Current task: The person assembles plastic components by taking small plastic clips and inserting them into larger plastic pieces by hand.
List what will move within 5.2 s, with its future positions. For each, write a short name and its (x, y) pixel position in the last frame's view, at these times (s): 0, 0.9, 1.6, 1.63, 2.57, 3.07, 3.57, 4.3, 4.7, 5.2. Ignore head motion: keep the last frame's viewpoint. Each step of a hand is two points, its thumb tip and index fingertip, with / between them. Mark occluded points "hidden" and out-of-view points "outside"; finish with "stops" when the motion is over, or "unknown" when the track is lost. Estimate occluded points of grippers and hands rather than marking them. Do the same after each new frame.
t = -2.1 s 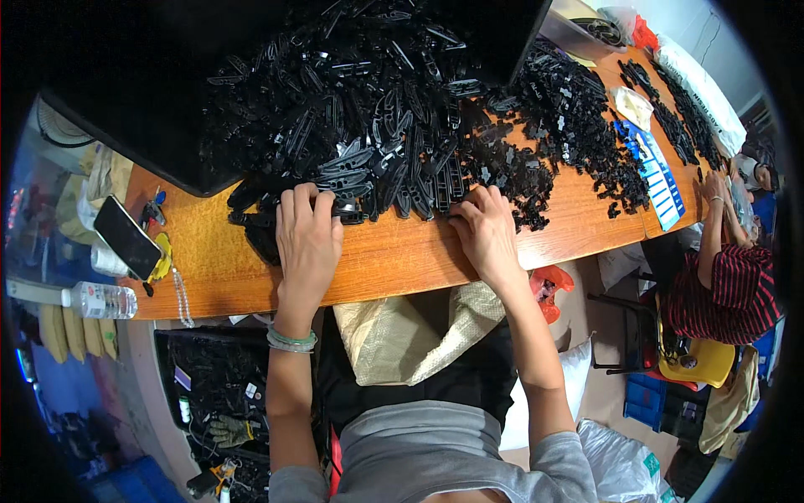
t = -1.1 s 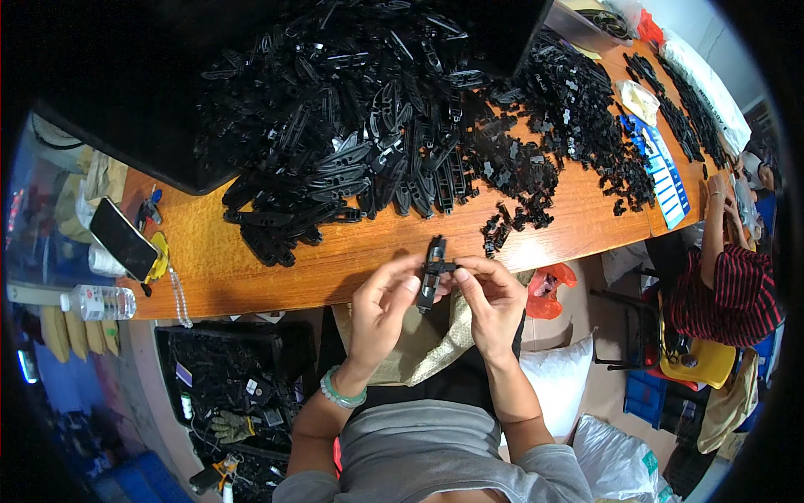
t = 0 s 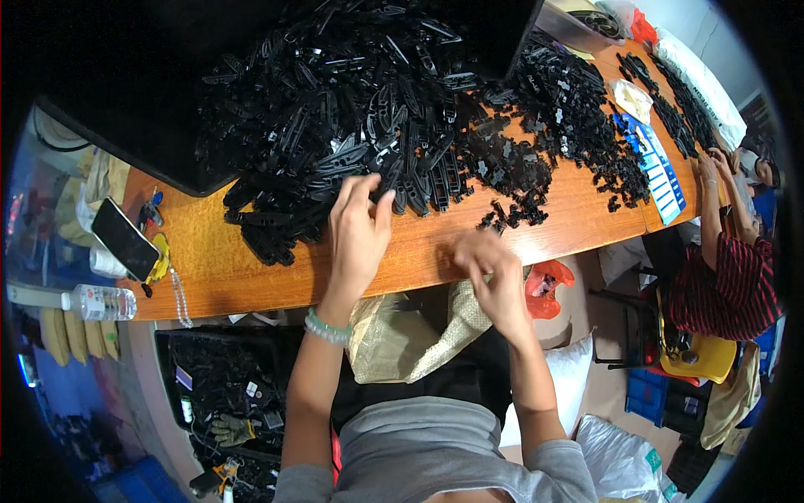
long black plastic housing: hidden (418, 254) (423, 274) (423, 273) hidden hidden hidden hidden hidden hidden
long black plastic housing: hidden (401, 163) (401, 163) (401, 163) (400, 161) (402, 200) (441, 253) (443, 280) (436, 278) hidden
small black plastic clip: hidden hidden hidden hidden hidden (485, 230) (489, 231) (457, 276) hidden hidden
left hand: (390, 196)/(381, 185) (423, 264)/(421, 243) (434, 283)/(434, 262) (434, 282)/(434, 262) (401, 180)/(379, 163) (401, 211)/(386, 203) (438, 265)/(433, 246) (451, 289)/(442, 255) (441, 284)/(440, 268) (409, 220)/(403, 220)
right hand: (461, 263)/(454, 246) (457, 257)/(466, 247) (452, 283)/(447, 267) (452, 284)/(448, 267) (505, 247)/(500, 230) (487, 240)/(492, 234) (497, 232)/(492, 229) (466, 271)/(464, 269) (455, 280)/(461, 268) (458, 292)/(456, 284)

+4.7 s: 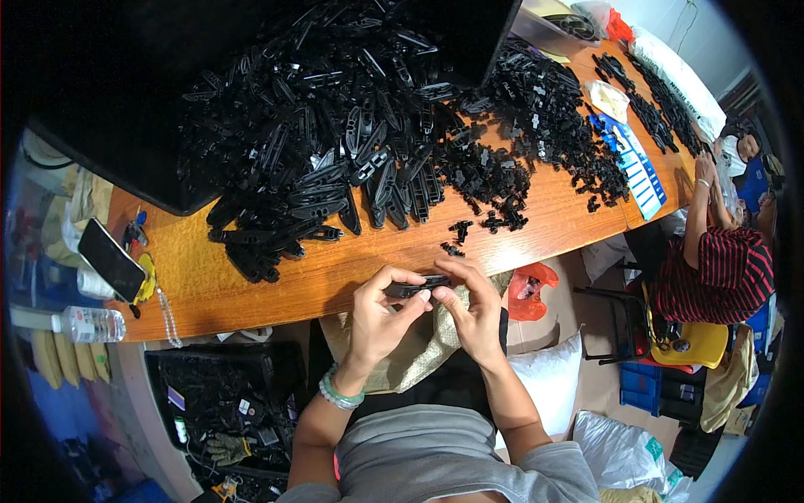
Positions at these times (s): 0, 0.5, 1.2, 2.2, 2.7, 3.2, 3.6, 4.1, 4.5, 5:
long black plastic housing: hidden hidden hidden hidden hidden hidden hidden (424, 264) (402, 291) (401, 287)
small black plastic clip: (452, 250) (452, 250) hidden hidden hidden hidden (433, 247) (434, 267) hidden hidden
left hand: (423, 292)/(421, 277) (388, 231)/(382, 231) (283, 408)/(304, 388) (404, 402)/(441, 334) (322, 460)/(347, 405) (251, 317)/(245, 293) (382, 194)/(377, 174) (410, 286)/(408, 268) (413, 302)/(406, 281) (412, 297)/(404, 281)
right hand: (438, 287)/(443, 275) (442, 299)/(438, 291) (425, 251)/(429, 238) (424, 252)/(426, 234) (423, 252)/(426, 237) (436, 244)/(438, 235) (442, 245)/(440, 230) (447, 273)/(445, 261) (429, 290)/(428, 281) (429, 293)/(431, 278)

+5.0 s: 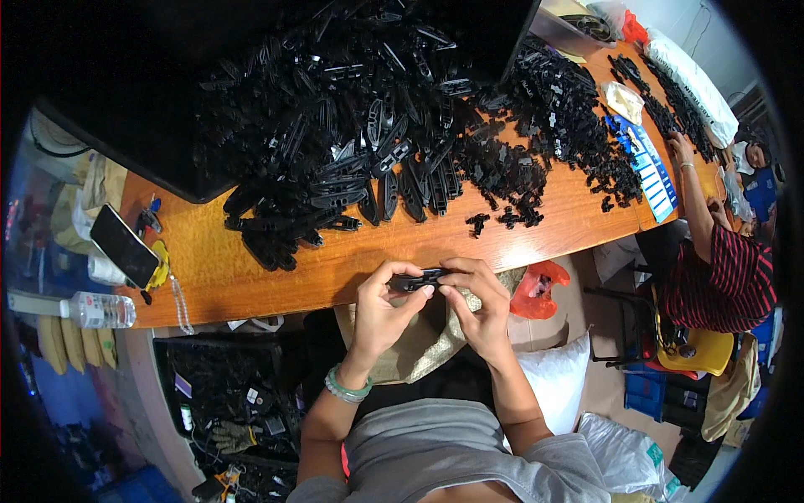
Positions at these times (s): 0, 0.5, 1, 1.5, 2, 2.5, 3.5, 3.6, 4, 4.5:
long black plastic housing: (388, 195) (388, 195) (391, 207) (427, 263) (420, 271) (442, 287) hidden hidden hidden hidden
small black plastic clip: hidden hidden (477, 239) (453, 261) hidden hidden hidden hidden hidden hidden
long black plastic housing: hidden hidden hidden (373, 206) (373, 206) (373, 206) (385, 225) (388, 229) (373, 239) (367, 249)
small black plastic clip: hidden hidden (472, 218) (472, 218) (472, 218) (472, 218) (471, 228) (473, 234) (449, 236) (445, 235)
left hand: (428, 290)/(421, 273) (404, 237)/(397, 234) (391, 215)/(376, 205) (421, 274)/(418, 254) (429, 281)/(429, 266) (423, 277)/(429, 269) (402, 248)/(382, 237) (401, 244)/(378, 233) (378, 244)/(360, 247) (372, 256)/(350, 252)
right hand: (445, 286)/(448, 271) (455, 296)/(452, 288) (479, 240)/(489, 236) (458, 267)/(465, 257) (451, 279)/(444, 265) (453, 295)/(448, 278) (477, 235)/(480, 223) (481, 240)/(482, 231) (453, 241)/(454, 231) (448, 241)/(449, 234)

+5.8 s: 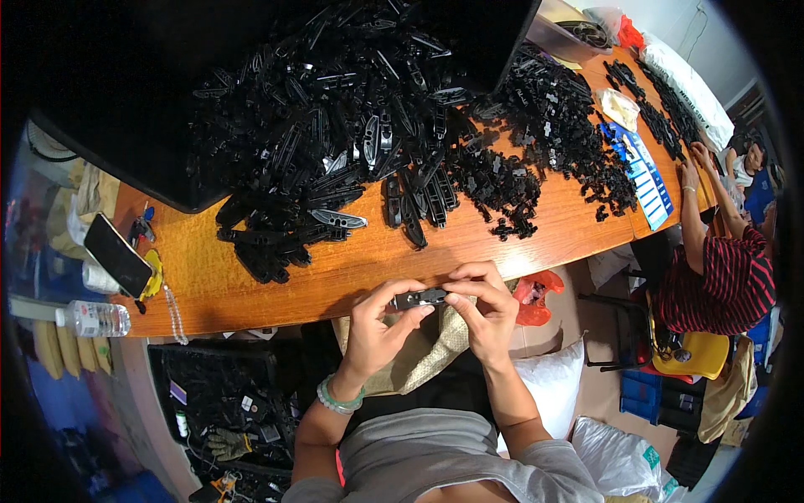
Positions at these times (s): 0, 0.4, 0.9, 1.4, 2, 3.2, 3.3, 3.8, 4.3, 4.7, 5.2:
long black plastic housing: (412, 224) (412, 224) (412, 224) (412, 224) (407, 220) (446, 265) (443, 284) (428, 286) (436, 297) hidden hidden
small black plastic clip: hidden hidden hidden hidden (501, 221) (455, 269) (452, 282) hidden hidden hidden hidden
long black plastic housing: (392, 201) (392, 201) (392, 201) (392, 201) (392, 201) (392, 201) (392, 201) (392, 201) (392, 201) (392, 201) (388, 225)
small black plastic clip: hidden hidden hidden hidden hidden (488, 238) (488, 238) (488, 238) (488, 238) (488, 238) (476, 213)
left hand: (423, 307)/(420, 289) (431, 310)/(419, 271) (426, 309)/(422, 293) (430, 308)/(434, 295) (414, 232)/(397, 222) (442, 290)/(430, 271) (442, 295)/(431, 263) (442, 299)/(435, 282) (432, 295)/(436, 291) (398, 210)/(377, 201) (379, 238)/(370, 242)
right hand: (445, 297)/(448, 284) (455, 299)/(457, 288) (441, 307)/(446, 287) (445, 310)/(448, 293) (508, 237)/(506, 223) (458, 277)/(460, 260) (457, 289)/(456, 273) (458, 301)/(454, 281) (450, 308)/(452, 288) (468, 286)/(466, 272) (467, 246)/(469, 233)

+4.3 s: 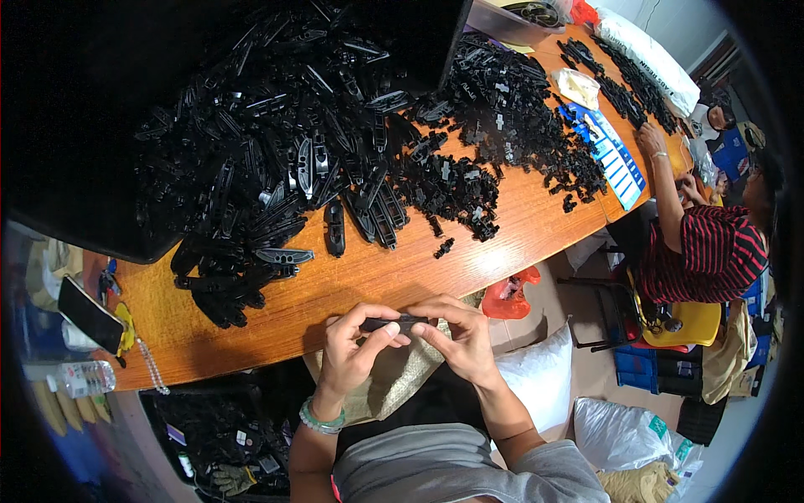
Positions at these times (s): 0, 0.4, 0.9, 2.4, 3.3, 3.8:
long black plastic housing: (334, 228) (334, 228) (337, 253) (393, 315) hidden hidden
small black plastic clip: (443, 248) (443, 248) (429, 225) (413, 302) hidden hidden
small black plastic clip: hidden hidden hidden hidden (439, 221) (422, 234)
left hand: (390, 322)/(394, 317) (345, 235)/(323, 229) (331, 266)/(323, 272) (407, 323)/(399, 303) (375, 200)/(358, 187) (334, 262)/(322, 260)
right hand: (412, 331)/(412, 310) (429, 304)/(425, 290) (424, 261)/(424, 247) (421, 318)/(418, 298) (447, 235)/(450, 225) (427, 247)/(434, 236)

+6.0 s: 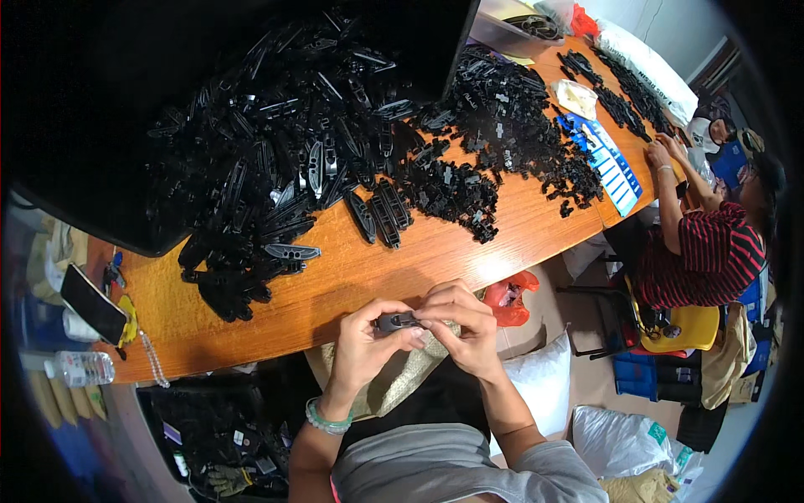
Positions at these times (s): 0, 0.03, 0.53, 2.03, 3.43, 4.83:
long black plastic housing: (398, 322) (398, 322) (410, 309) (383, 322) (385, 331) hidden
small black plastic clip: (416, 319) (415, 320) (431, 297) hidden hidden hidden
left hand: (414, 329)/(409, 308) (414, 329)/(410, 309) (415, 323)/(410, 299) (392, 327)/(387, 315) (379, 331)/(378, 310) (350, 255)/(355, 231)
right hand: (423, 321)/(420, 310) (424, 322)/(420, 311) (439, 309)/(436, 301) (415, 331)/(411, 317) (402, 338)/(392, 319) (405, 345)/(398, 334)

